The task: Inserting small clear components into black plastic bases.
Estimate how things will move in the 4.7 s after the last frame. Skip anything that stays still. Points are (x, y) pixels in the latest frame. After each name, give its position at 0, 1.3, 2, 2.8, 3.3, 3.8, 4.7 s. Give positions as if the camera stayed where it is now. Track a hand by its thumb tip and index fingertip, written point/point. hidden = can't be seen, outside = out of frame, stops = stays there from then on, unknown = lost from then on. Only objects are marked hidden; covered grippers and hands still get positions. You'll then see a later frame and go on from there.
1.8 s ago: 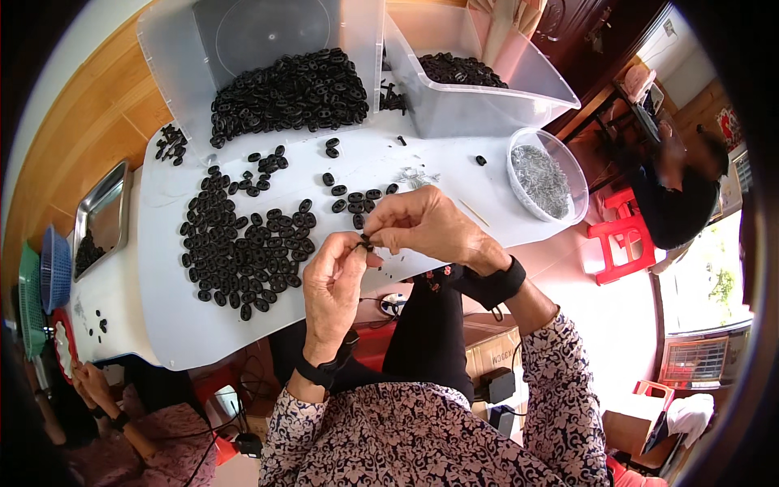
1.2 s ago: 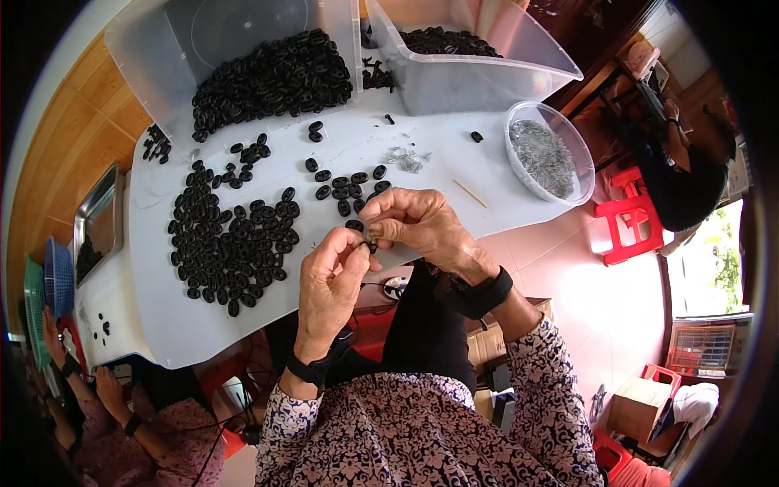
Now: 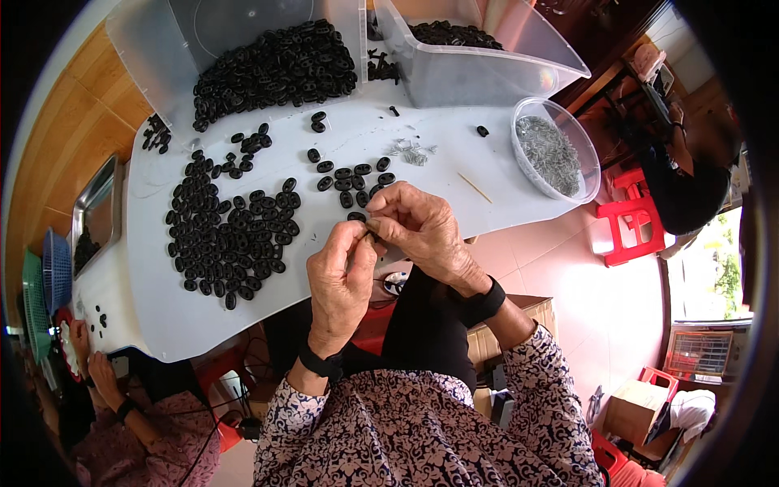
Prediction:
left hand: (367, 240)/(369, 235) (342, 225)/(338, 208) (362, 231)/(359, 219) (377, 227)/(369, 218) (349, 214)/(350, 204) (361, 208)/(359, 197) (355, 214)/(359, 211)
right hand: (376, 218)/(376, 215) (394, 196)/(391, 198) (384, 212)/(379, 210) (388, 225)/(385, 217) (376, 232)/(373, 218) (374, 238)/(375, 208) (379, 226)/(380, 193)

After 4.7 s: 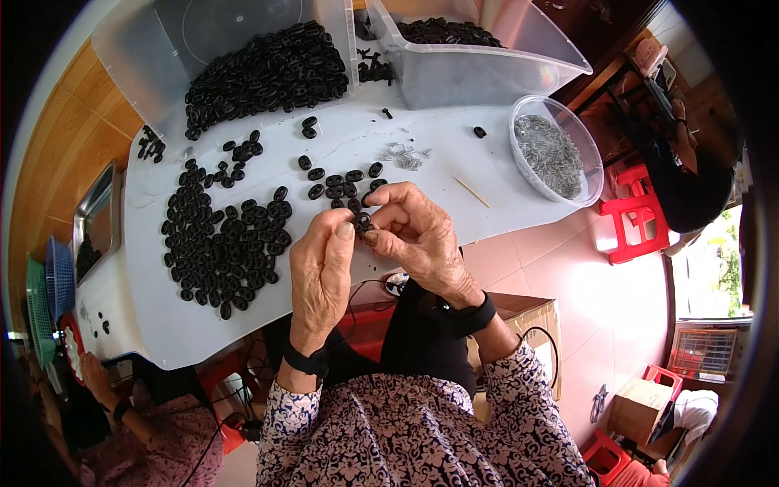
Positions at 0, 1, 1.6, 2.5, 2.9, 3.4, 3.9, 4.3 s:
black oval plastic base: (362, 223) (367, 241) (368, 243) (369, 244) (370, 236) hidden hidden hidden
left hand: (345, 223)/(350, 220) (352, 230)/(355, 238) (354, 234)/(358, 234) (355, 234)/(360, 235) (363, 226)/(364, 235) (349, 232)/(353, 244) (365, 241)/(361, 247) (368, 244)/(364, 250)
right hand: (371, 235)/(372, 201) (356, 262)/(367, 229) (358, 262)/(372, 236) (358, 256)/(380, 241) (368, 242)/(369, 231) (491, 33)/(493, 30) (353, 162)/(342, 157) (316, 170)/(314, 158)

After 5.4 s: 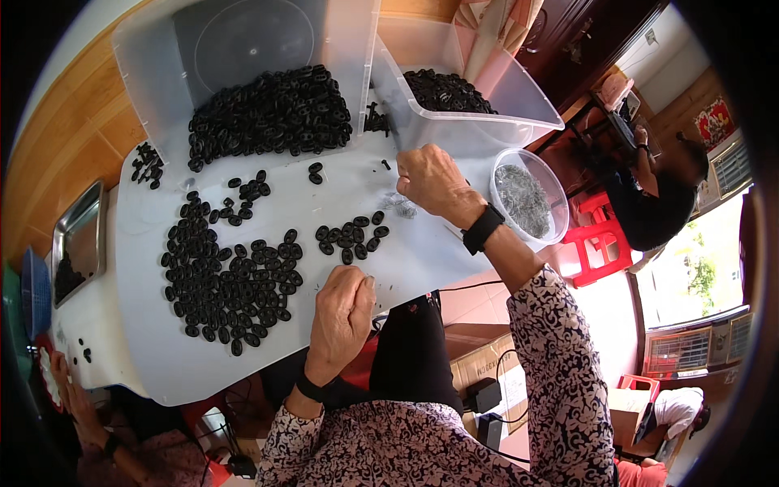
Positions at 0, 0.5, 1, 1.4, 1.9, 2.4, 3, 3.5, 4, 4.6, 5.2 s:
handful of black plastic pieces: hidden hidden hidden (269, 137) (278, 146) (300, 180) (298, 182) (288, 175) stops
left hand: (370, 283)/(360, 294) (348, 270)/(337, 253) (357, 284)/(348, 264) (367, 291)/(360, 275) (377, 300)/(367, 279) (369, 294)/(363, 281) (364, 288)/(357, 278) stops
right hand: (407, 176)/(412, 175) (383, 257)/(383, 248) (381, 216)/(369, 205) (304, 117)/(293, 111) (264, 131)/(259, 128) (273, 163)/(266, 162) (328, 169)/(320, 163) (309, 199)/(300, 191) (296, 210)/(280, 199) (297, 204)/(294, 197) (294, 184)/(285, 183)

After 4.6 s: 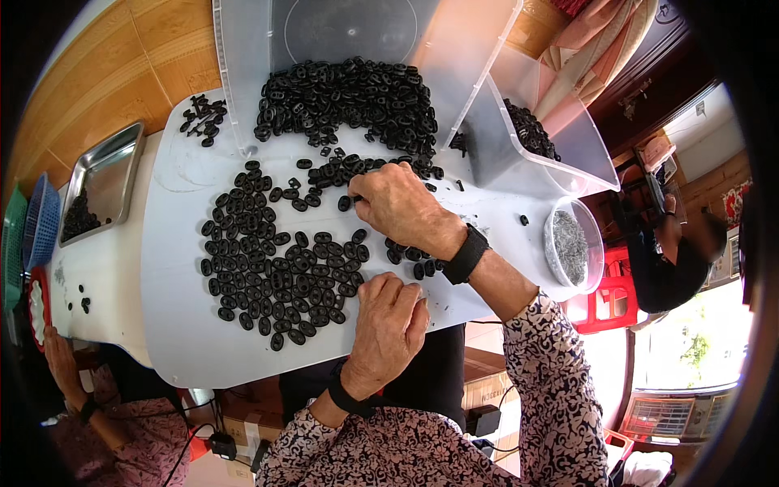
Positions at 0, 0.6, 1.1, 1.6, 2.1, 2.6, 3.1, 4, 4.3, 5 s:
left hand: (419, 305)/(418, 296) (420, 305)/(418, 295) (421, 306)/(419, 294) (421, 306)/(419, 295) (401, 282)/(401, 278) (416, 280)/(413, 275) (423, 288)/(423, 281) (420, 290)/(421, 278) (422, 292)/(423, 282) (428, 293)/(423, 290)
right hand: (365, 202)/(363, 194) (371, 182)/(360, 178) (383, 186)/(386, 188) (377, 201)/(382, 197) (417, 287)/(415, 284) (428, 287)/(419, 276) (434, 293)/(430, 290) (447, 278)/(436, 274) (433, 289)/(426, 282) (432, 295)/(428, 286)

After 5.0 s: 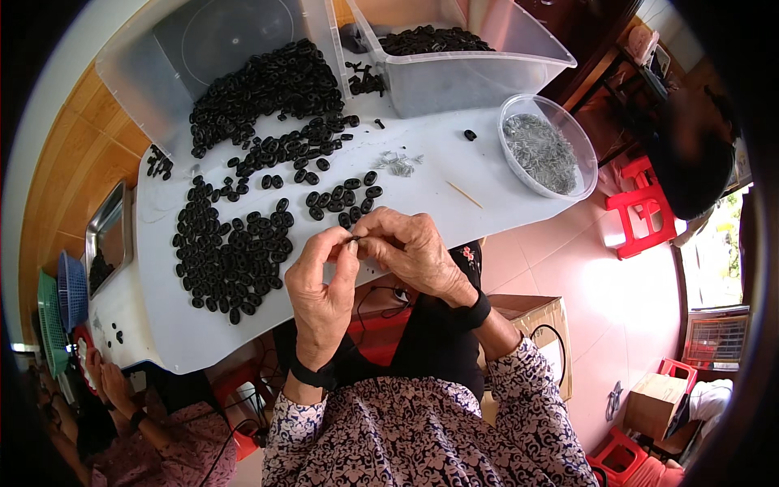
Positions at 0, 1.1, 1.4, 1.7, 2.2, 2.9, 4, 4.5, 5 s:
left hand: (346, 242)/(345, 240) (340, 238)/(345, 239) (346, 240)/(348, 239) (340, 241)/(342, 239) (351, 245)/(348, 242) (349, 248)/(352, 244) (359, 248)/(359, 248) stops
right hand: (362, 243)/(358, 235) (375, 217)/(366, 212) (388, 212)/(377, 203) (364, 258)/(359, 237) (369, 241)/(360, 236) (410, 234)/(404, 229) (374, 237)/(364, 221) (370, 237)/(362, 220) (367, 237)/(366, 239)

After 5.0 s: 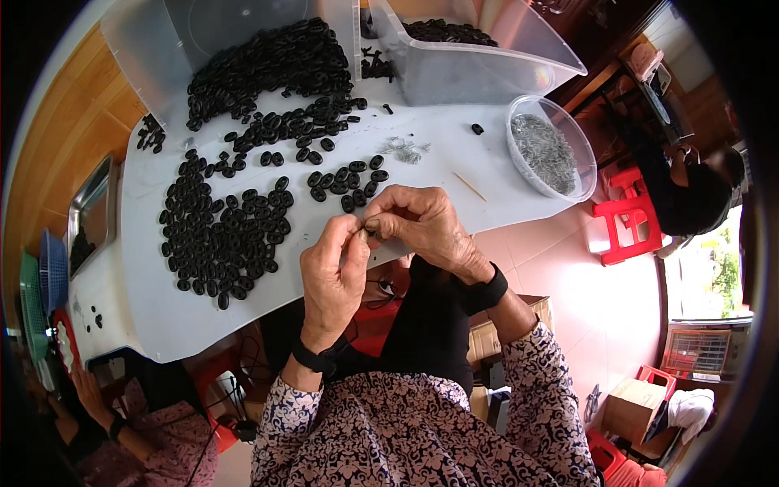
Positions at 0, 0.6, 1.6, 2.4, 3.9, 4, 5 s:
small black plastic insert: (369, 231) (366, 228) (384, 202) (380, 209) hidden hidden hidden
black oval plastic base: (347, 203) (347, 203) (347, 203) (361, 209) (366, 220) (366, 220) (368, 228)
left hand: (362, 234)/(360, 229) (360, 232)/(361, 227) (345, 221)/(336, 198) (358, 215)/(363, 217) (352, 208)/(349, 226) (352, 208)/(349, 226) (356, 215)/(360, 219)
right hand: (371, 221)/(369, 223) (368, 213)/(367, 218) (390, 201)/(386, 199) (385, 210)/(382, 201) (362, 240)/(364, 205) (361, 241)/(364, 205) (361, 244)/(372, 221)

